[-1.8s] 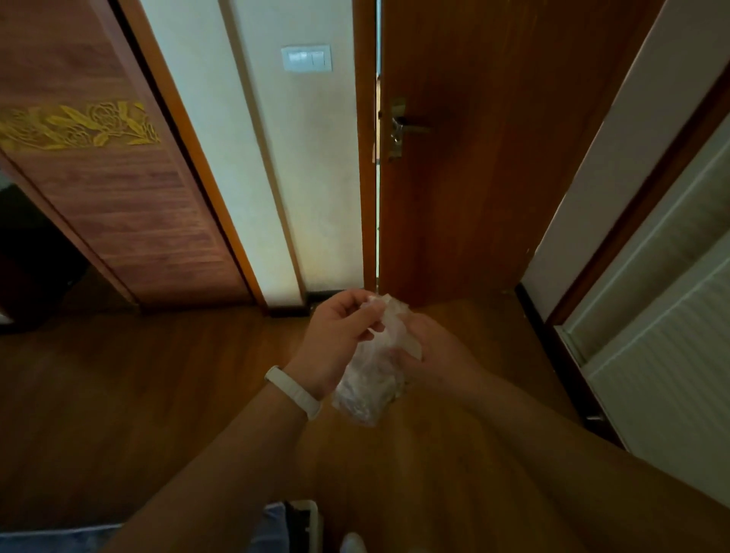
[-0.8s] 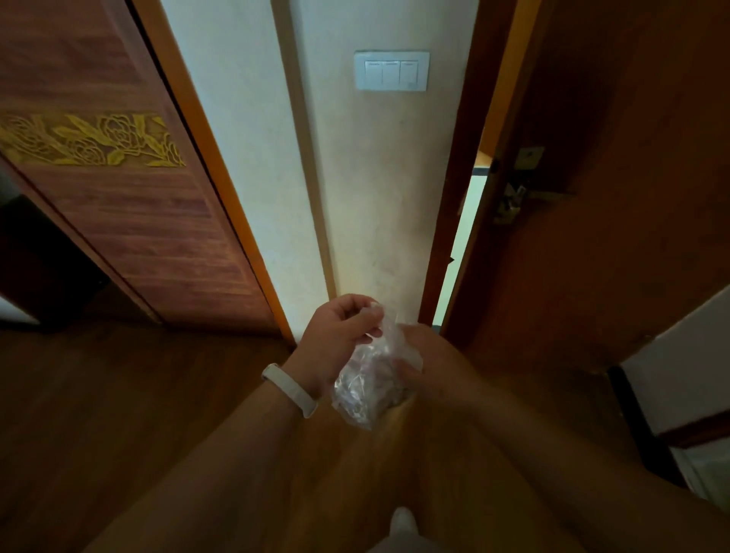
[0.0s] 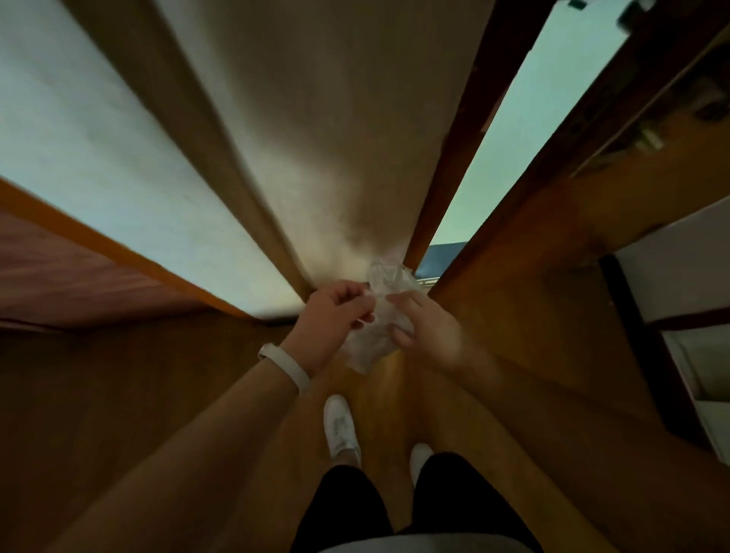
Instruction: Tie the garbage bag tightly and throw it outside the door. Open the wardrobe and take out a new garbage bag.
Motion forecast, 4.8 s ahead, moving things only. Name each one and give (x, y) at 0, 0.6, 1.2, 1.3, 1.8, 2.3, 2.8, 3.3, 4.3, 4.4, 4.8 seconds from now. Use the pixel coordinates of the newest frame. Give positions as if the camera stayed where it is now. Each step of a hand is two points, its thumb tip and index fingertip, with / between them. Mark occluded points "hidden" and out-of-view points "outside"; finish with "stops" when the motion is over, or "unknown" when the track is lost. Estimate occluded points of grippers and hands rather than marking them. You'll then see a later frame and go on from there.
clear plastic garbage bag: (379, 323) (362, 311) (362, 311) (363, 311) (372, 316) (372, 316) (372, 316) hidden hidden hidden hidden
left hand: (371, 299)/(375, 296) (362, 307)/(364, 306) (351, 308)/(351, 300) (351, 308)/(349, 296) (344, 300)/(342, 285) (400, 322)/(400, 295) outside unknown
right hand: (388, 325)/(387, 293) (364, 324)/(364, 313) (364, 314)/(364, 300) (366, 313)/(367, 299) (379, 306)/(388, 296) (459, 343)/(475, 320) outside unknown

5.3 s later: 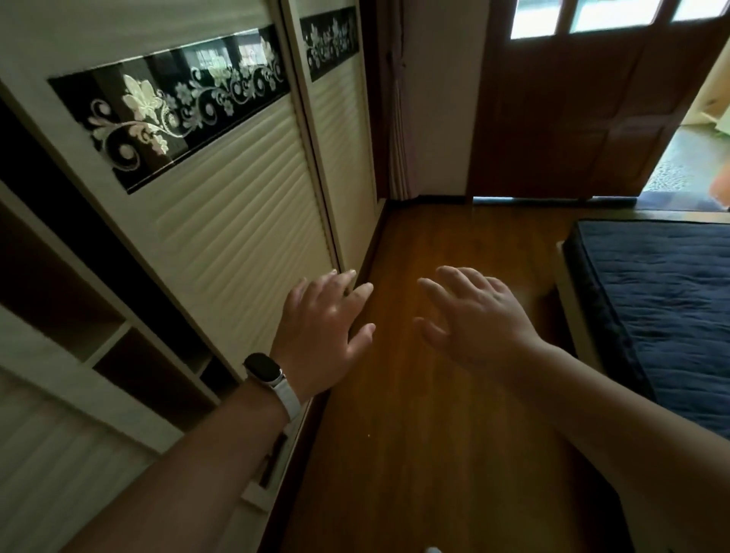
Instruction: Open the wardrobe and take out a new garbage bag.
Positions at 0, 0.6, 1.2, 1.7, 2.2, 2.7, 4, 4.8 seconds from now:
cream sliding wardrobe door with floral band: (344, 131) (344, 131) (344, 131) (344, 131) (344, 131) (344, 131) (331, 65) (342, 56)
left hand: (369, 327)/(364, 289) (367, 231)/(364, 210) (331, 170)/(330, 149) (347, 140)/(344, 129) (356, 107)/(349, 99) (308, 66)/(300, 54) (282, 47)/(275, 28) (321, 21)/outside
right hand: (418, 321)/(423, 282) (402, 222)/(410, 200) (363, 149)/(372, 134) (375, 122)/(375, 110) (381, 92)/(375, 81) (335, 69)/(329, 57) (292, 41)/(285, 28) (313, 55)/(317, 31)

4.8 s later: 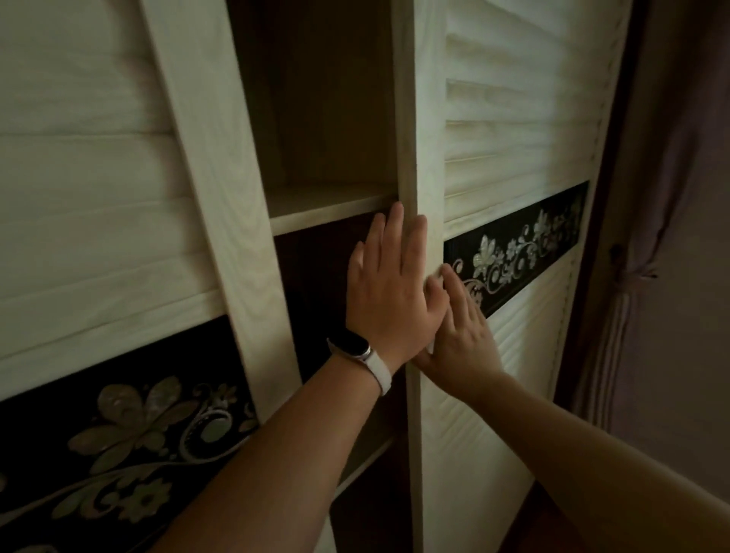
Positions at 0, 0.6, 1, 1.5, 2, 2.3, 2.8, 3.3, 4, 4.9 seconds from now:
cream sliding wardrobe door with floral band: (508, 296) (520, 280) (525, 278) (533, 276) (537, 281) (518, 314) stops
blue plastic garbage bag: hidden (299, 332) (299, 332) (299, 332) (299, 332) (299, 332) (299, 332) (299, 332) (354, 368) (576, 426)
left hand: (437, 276)/(416, 217) (459, 256)/(445, 198) (481, 243)/(467, 192) (483, 242)/(469, 192) (415, 333)/(400, 296) (384, 384)/(358, 352) (359, 427)/(321, 409) (341, 433)/(338, 440) (418, 428)/(378, 401) (531, 468)/(534, 469)
right hand: (400, 336)/(434, 279) (433, 317)/(456, 269) (459, 309)/(475, 261) (459, 301)/(477, 258) (463, 328)/(469, 295) (423, 380)/(414, 354) (356, 424)/(348, 401) (352, 427)/(336, 405) (422, 424)/(420, 420) (694, 500)/(690, 483)

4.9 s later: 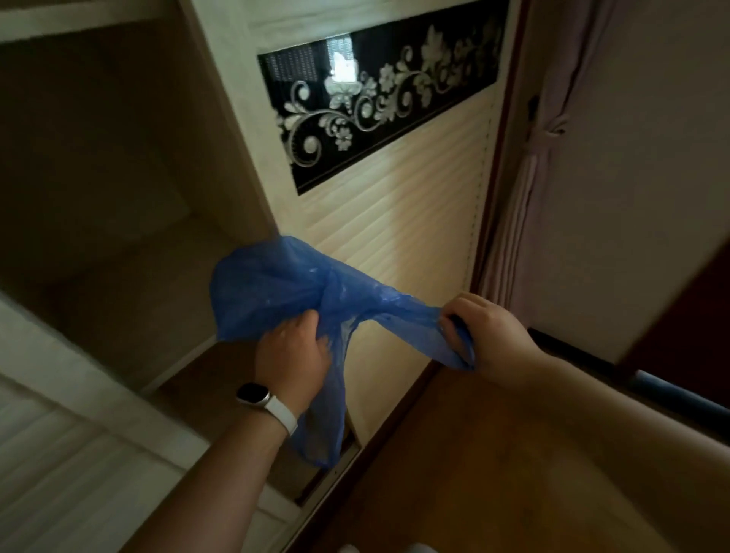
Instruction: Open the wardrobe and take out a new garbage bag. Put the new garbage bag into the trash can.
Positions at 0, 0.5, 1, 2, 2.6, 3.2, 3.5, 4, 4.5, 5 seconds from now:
blue plastic garbage bag: (314, 299) (593, 393) outside outside outside hidden hidden hidden hidden hidden
left hand: (320, 338)/(315, 339) (534, 363)/(526, 372) outside outside outside outside unknown
right hand: (456, 348)/(450, 335) (692, 423)/(672, 400) outside outside outside unknown

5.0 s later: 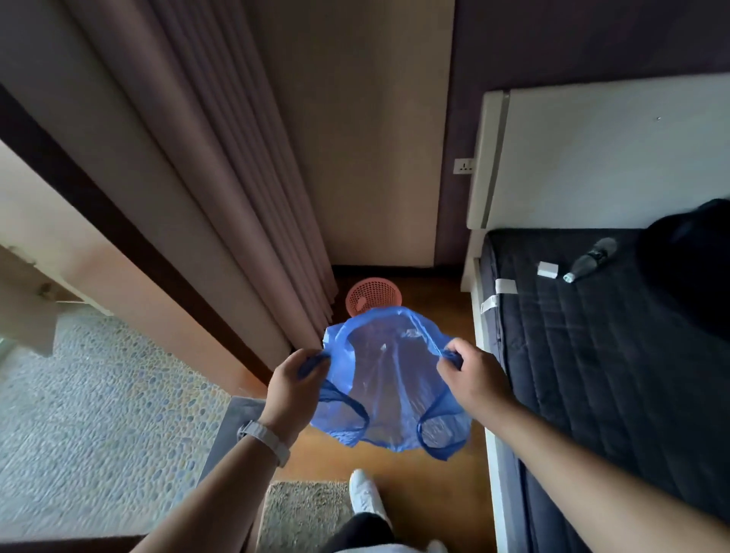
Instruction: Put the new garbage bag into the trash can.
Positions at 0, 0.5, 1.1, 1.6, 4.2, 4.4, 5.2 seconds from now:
blue plastic garbage bag: (388, 379) (384, 292) (362, 229) (370, 233) (379, 313) (375, 307) (373, 294)
left hand: (327, 362)/(329, 360) (347, 281)/(347, 283) (331, 230)/(332, 226) (343, 236)/(344, 234) (368, 305)/(367, 301) (357, 300)/(355, 298) (373, 298)/(370, 300)
right hand: (445, 362)/(449, 366) (420, 276)/(424, 277) (395, 221)/(396, 222) (394, 227)/(396, 221) (386, 303)/(382, 303) (385, 291)/(383, 293) (369, 280)/(364, 277)

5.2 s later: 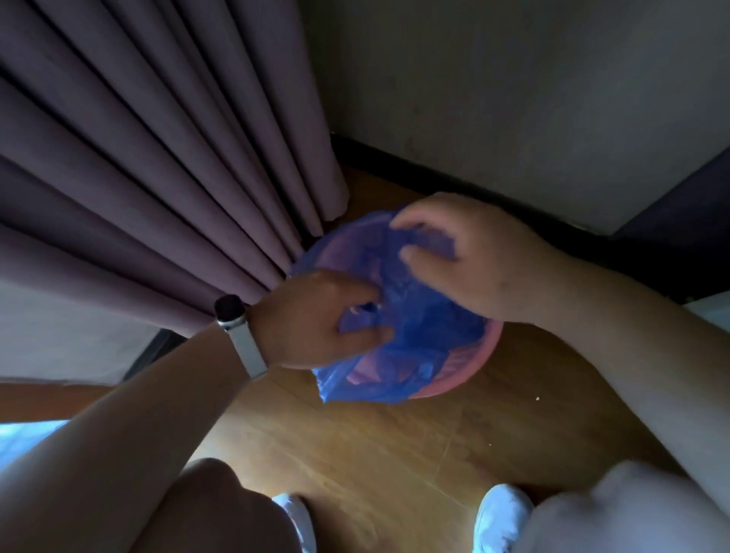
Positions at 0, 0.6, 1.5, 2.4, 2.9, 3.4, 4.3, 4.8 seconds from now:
blue plastic garbage bag: (397, 310) (393, 326) (395, 316) (404, 311) (397, 307) (419, 356) (415, 368) (409, 370)
pink mesh trash can: (405, 314) (405, 314) (405, 314) (405, 314) (412, 303) (426, 350) (422, 366) (417, 367)
left hand: (392, 326)/(380, 315) (287, 352)/(289, 341) (365, 386)/(364, 381) (337, 354)/(322, 355) (345, 370)/(314, 272) (347, 328)/(335, 290) (341, 280)/(343, 281) (341, 266)/(342, 276)
right hand: (401, 243)/(387, 215) (510, 329)/(513, 340) (448, 401)/(432, 339) (492, 371)/(491, 343) (475, 317)/(483, 302) (495, 342)/(489, 309) (457, 273)/(457, 260) (467, 252)/(468, 274)

